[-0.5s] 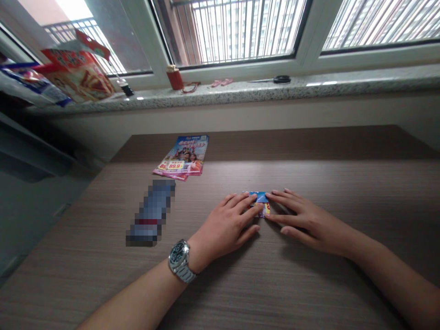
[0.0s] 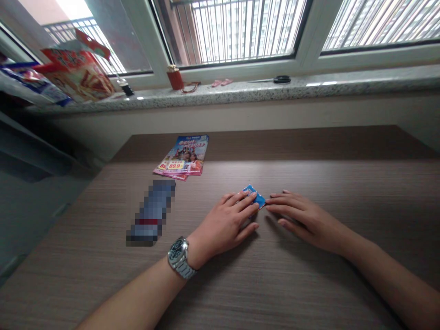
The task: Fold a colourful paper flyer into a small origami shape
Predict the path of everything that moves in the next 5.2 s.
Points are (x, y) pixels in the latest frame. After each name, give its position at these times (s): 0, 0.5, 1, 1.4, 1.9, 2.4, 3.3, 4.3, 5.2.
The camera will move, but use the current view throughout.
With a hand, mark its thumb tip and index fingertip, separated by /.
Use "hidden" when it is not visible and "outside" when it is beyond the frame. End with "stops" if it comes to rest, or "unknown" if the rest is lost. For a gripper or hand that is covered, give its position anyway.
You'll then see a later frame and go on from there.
folded colourful paper flyer: (252, 200) (258, 206) stops
left hand: (259, 227)/(262, 207) (264, 239)/(271, 217) (260, 237)/(268, 217) stops
right hand: (281, 222)/(266, 211) (274, 211)/(272, 212) (269, 201)/(268, 203) (264, 192)/(265, 195) (266, 197)/(268, 198) (273, 211)/(275, 213) (265, 192)/(268, 195) (271, 205)/(273, 208) (268, 197)/(270, 200)

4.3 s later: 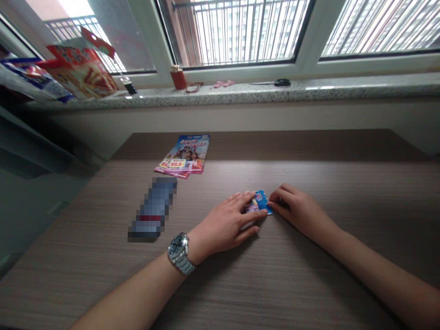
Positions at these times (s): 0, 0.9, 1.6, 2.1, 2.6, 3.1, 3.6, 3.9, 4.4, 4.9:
folded colourful paper flyer: (258, 204) (258, 204) (259, 205) (258, 205) (258, 205) (259, 208) (261, 209) (265, 212) stops
left hand: (258, 231)/(267, 213) (258, 230)/(268, 213) (258, 230)/(268, 212) (258, 230)/(268, 212) (259, 228)/(266, 209) (262, 229)/(268, 208) (265, 231)/(271, 210) stops
right hand: (271, 203)/(273, 205) (268, 195)/(269, 198) (267, 195)/(269, 198) (273, 209)/(276, 211) (273, 209)/(275, 210) (277, 202)/(280, 206) (276, 200)/(278, 204) (278, 196)/(280, 200) (276, 205)/(280, 207) (279, 202)/(281, 206)

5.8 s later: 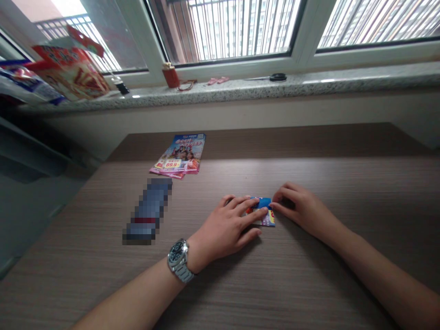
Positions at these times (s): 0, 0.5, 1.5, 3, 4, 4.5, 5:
folded colourful paper flyer: (261, 212) (261, 212) (261, 210) (250, 199) (255, 205) stops
left hand: (261, 233)/(269, 211) (260, 231)/(269, 211) (260, 231)/(269, 212) (251, 216)/(254, 198) (254, 218)/(257, 209) (256, 221)/(258, 210) (254, 219)/(256, 214)
right hand: (272, 203)/(276, 207) (273, 212)/(277, 213) (272, 202)/(270, 202) (269, 214)/(259, 212) (269, 217)/(259, 212) (269, 216)/(261, 215) (268, 218)/(261, 216)

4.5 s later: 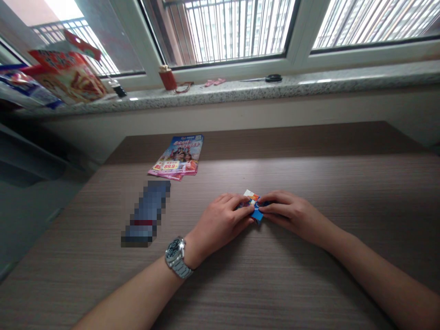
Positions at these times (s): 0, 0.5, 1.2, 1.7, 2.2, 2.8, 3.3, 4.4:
left hand: (254, 221)/(256, 209) (252, 219)/(254, 214) (249, 216)/(252, 214) (245, 211)/(245, 209) (245, 207)/(245, 205) (249, 210)/(253, 203) (252, 215)/(257, 204) (248, 208)/(251, 201)
right hand: (267, 216)/(259, 215) (266, 218)/(258, 216) (266, 212)/(263, 213) (265, 205)/(261, 206) (262, 202)/(258, 202) (261, 203)/(256, 201) (258, 204)/(253, 193) (259, 205)/(263, 196)

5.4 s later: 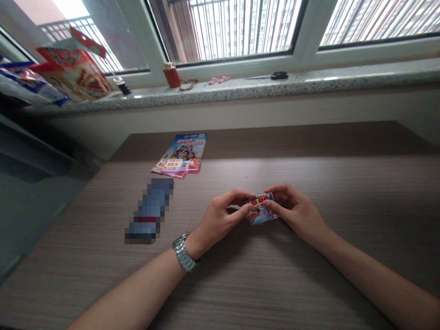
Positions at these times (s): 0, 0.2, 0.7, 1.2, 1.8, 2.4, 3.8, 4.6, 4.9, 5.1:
folded colourful paper flyer: (262, 209) (261, 210) (260, 210) (258, 211) (259, 209) (257, 211) (258, 213) (258, 218) stops
left hand: (254, 209)/(255, 199) (252, 206)/(254, 198) (252, 205)/(253, 200) (252, 205)/(252, 202) (250, 202)/(251, 197) (251, 201)/(251, 206) (250, 201)/(249, 204) (251, 207)/(254, 205) stops
right hand: (265, 203)/(266, 196) (265, 203)/(267, 197) (264, 203)/(266, 200) (262, 205)/(264, 201) (264, 200)/(265, 200) (266, 201)/(264, 201) (263, 204)/(262, 203) (262, 207)/(261, 206) stops

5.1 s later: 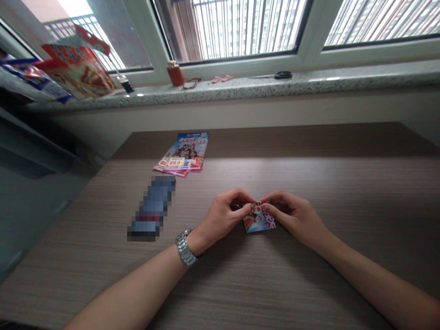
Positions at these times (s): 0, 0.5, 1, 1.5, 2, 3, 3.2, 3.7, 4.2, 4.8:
right hand: (264, 207)/(261, 206) (265, 204)/(263, 207) (264, 206)/(262, 207) (264, 208)/(262, 210) (264, 206)/(261, 205) (266, 203)/(262, 203) (270, 199)/(267, 203) (271, 200)/(269, 206) (269, 200)/(267, 204) (267, 204)/(268, 209)

